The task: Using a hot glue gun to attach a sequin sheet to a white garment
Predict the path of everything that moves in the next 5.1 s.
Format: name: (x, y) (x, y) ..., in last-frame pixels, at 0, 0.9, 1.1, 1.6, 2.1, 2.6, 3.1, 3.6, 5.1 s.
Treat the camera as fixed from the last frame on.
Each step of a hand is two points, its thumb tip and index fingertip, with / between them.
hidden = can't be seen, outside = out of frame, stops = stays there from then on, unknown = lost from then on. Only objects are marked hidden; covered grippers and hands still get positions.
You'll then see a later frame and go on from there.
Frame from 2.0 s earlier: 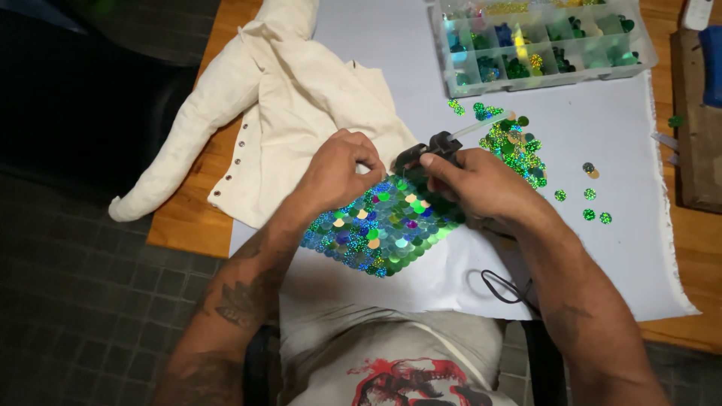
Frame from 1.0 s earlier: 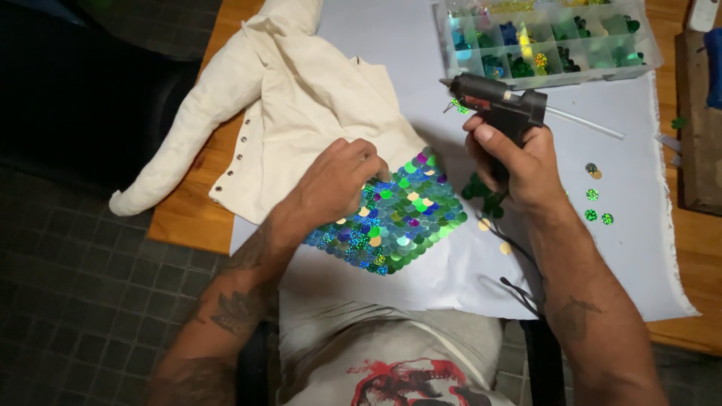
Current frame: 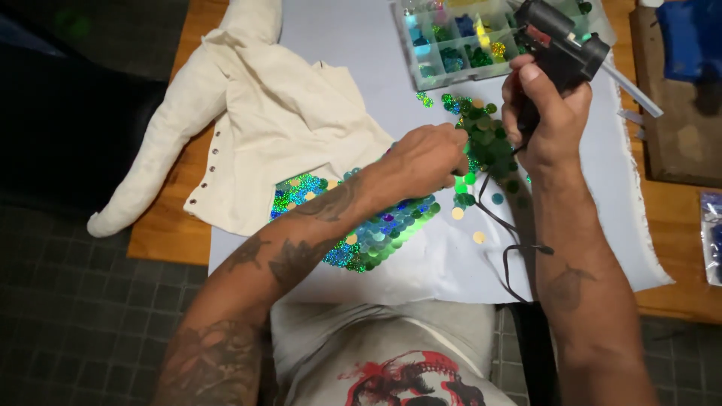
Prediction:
black hot glue gun: (557, 53) (478, 87) (429, 118) (418, 133) (401, 147) (400, 144) (419, 136) (427, 138) (445, 115)
green round sequin: hidden (413, 143) (375, 155) (334, 151) (345, 145) (344, 144) (350, 150) (366, 169) (332, 150)
left hand: (450, 179)/(462, 174) (412, 153)/(421, 135) (379, 158)/(382, 151) (333, 131)/(332, 125) (347, 147)/(348, 142) (350, 153)/(353, 140) (348, 150)/(354, 143) (363, 165)/(361, 164) (325, 142)/(327, 131)
right hand: (527, 69)/(515, 66) (453, 106)/(459, 124) (420, 132)/(435, 160) (404, 140)/(417, 173) (393, 157)/(410, 185) (390, 155)/(407, 184) (409, 145)/(423, 173) (415, 145)/(428, 171) (438, 115)/(451, 161)

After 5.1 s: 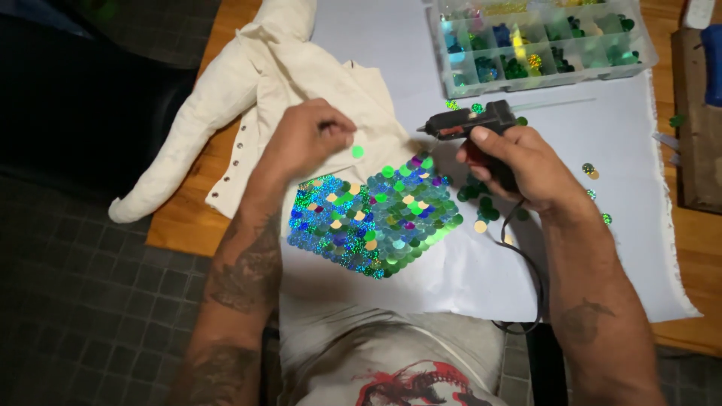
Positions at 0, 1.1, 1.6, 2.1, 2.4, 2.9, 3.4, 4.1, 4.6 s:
black hot glue gun: (479, 124) (436, 148) (516, 113) (565, 83) (552, 87) (494, 113) (442, 145) (436, 144) (432, 143)
green round sequin: (358, 151) (384, 141) (411, 146) (462, 141) stops
gold-blue holographic sequin: hidden hidden hidden hidden hidden (406, 140) (396, 135) (384, 155) (388, 159)
left hand: (349, 142)/(352, 131) (377, 142)/(380, 140) (406, 141)/(408, 138) (467, 228)/(481, 217) (456, 234)/(484, 231) (404, 135)/(407, 128) (389, 137)/(390, 132) (377, 152)/(381, 149) (379, 157)/(380, 155)
right hand: (472, 124)/(481, 172) (426, 154)/(436, 184) (526, 101)/(488, 137) (579, 82)/(526, 107) (564, 88)/(514, 115) (485, 115)/(484, 152) (433, 156)/(442, 186) (428, 150)/(438, 181) (422, 153)/(434, 185)

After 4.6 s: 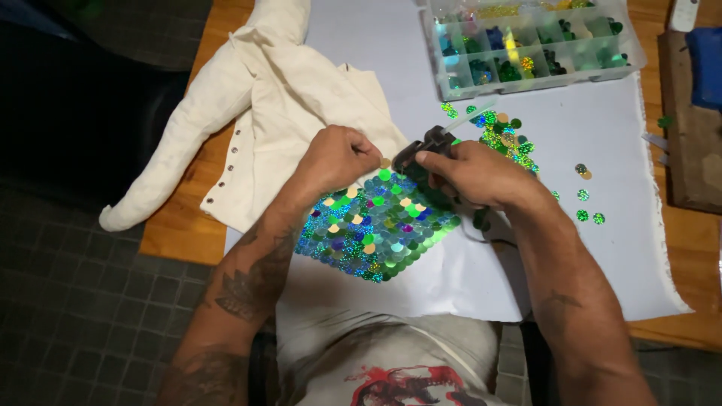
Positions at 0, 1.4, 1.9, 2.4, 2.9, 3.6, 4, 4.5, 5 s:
black hot glue gun: (430, 147) (453, 143) (454, 142) (459, 135) (560, 80) (495, 105) (438, 145) (433, 144) (440, 142)
left hand: (376, 160)/(377, 159) (378, 162)/(380, 157) (373, 169)/(387, 166) (369, 170)/(390, 167) (360, 173)/(391, 168) (406, 145)/(411, 141) (389, 149)/(398, 143) (383, 154)/(388, 143) (385, 155)/(386, 146)
right hand: (420, 156)/(432, 188) (440, 150)/(449, 181) (440, 153)/(451, 181) (446, 146)/(458, 178) (566, 85)/(519, 102) (488, 105)/(476, 147) (431, 146)/(441, 185) (423, 145)/(438, 185) (429, 144)/(446, 186)

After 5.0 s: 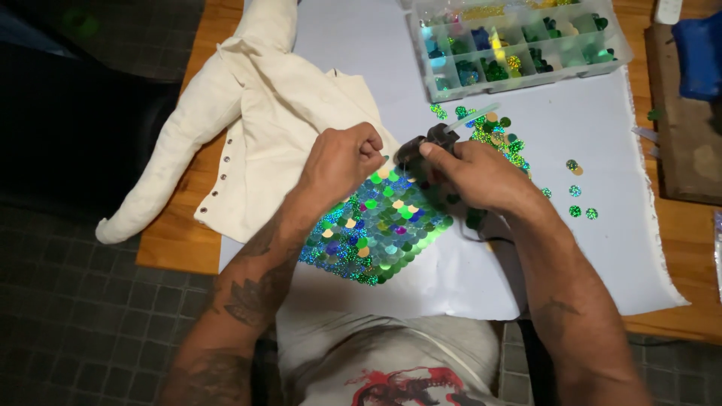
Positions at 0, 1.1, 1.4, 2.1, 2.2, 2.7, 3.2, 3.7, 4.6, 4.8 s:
black hot glue gun: (430, 144) (485, 104) (482, 105) (442, 110) (437, 112) (430, 117) (439, 114) (578, 75) (601, 69) (588, 71)
left hand: (378, 159)/(379, 150) (374, 170)/(389, 174) (369, 176)/(384, 175) (363, 177)/(386, 169) (359, 175)/(388, 165) (359, 175)/(380, 176) (352, 176)/(385, 174) (388, 141)/(387, 142) (446, 149)/(432, 144) (431, 184)/(435, 166)
right hand: (419, 148)/(438, 187) (484, 107)/(466, 140) (481, 110)/(464, 141) (415, 145)/(422, 127) (402, 152)/(417, 135) (399, 164)/(427, 124) (395, 144)/(426, 114) (531, 86)/(539, 71) (548, 84)/(555, 70) (540, 87)/(546, 74)

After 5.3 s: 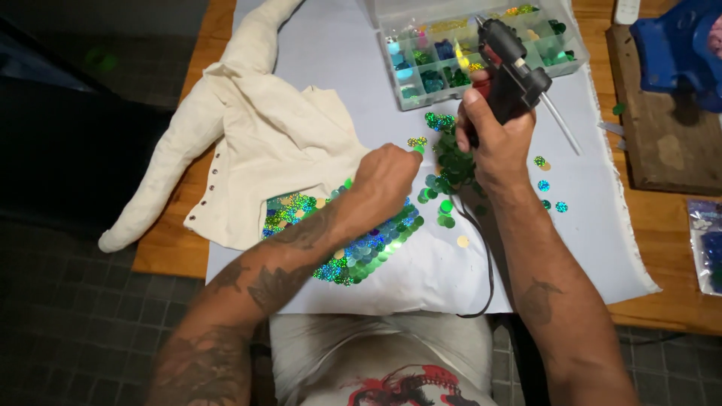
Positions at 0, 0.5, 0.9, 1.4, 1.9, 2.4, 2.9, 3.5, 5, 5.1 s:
black hot glue gun: (510, 73) (502, 76) (492, 82) (479, 86) (479, 83) (482, 81) (494, 76) (510, 75) (493, 78) (484, 81)
left hand: (395, 177)/(404, 176) (398, 194)/(404, 174) (386, 187)/(399, 196) (405, 182)/(389, 180) (402, 187)/(411, 172) (395, 176)/(402, 177) (429, 198)/(432, 201) (437, 213)/(441, 203) (444, 219)/(442, 219) (435, 217)/(432, 216)
right hand: (469, 91)/(476, 76) (461, 96)/(471, 68) (455, 101)/(463, 71) (442, 105)/(449, 91) (443, 104)/(452, 72) (448, 103)/(453, 78) (457, 97)/(463, 86) (471, 89)/(476, 82) (457, 96)/(462, 85) (451, 100)/(454, 92)

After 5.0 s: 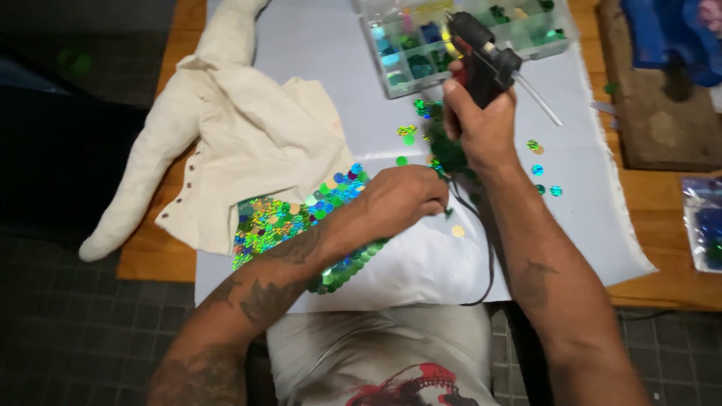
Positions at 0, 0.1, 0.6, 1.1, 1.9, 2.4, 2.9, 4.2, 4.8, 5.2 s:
black hot glue gun: (483, 60) (474, 64) (399, 133) (377, 147) (371, 151) (380, 140) (390, 132) (482, 63) (428, 97) (380, 146)
left hand: (439, 209)/(436, 209) (430, 208)/(426, 206) (329, 162)/(333, 154) (331, 164)/(330, 164) (330, 165)/(330, 166) (337, 170)/(335, 171) (340, 173)/(334, 173) (387, 183)/(399, 177) (368, 162)/(372, 155) (341, 156)/(341, 154)
right hand: (447, 80)/(452, 69) (440, 85)/(443, 77) (390, 145)/(417, 184) (367, 152)/(389, 192) (361, 161)/(392, 192) (372, 150)/(398, 183) (377, 141)/(403, 176) (492, 65)/(446, 77) (418, 106)/(425, 144) (371, 156)/(390, 188)

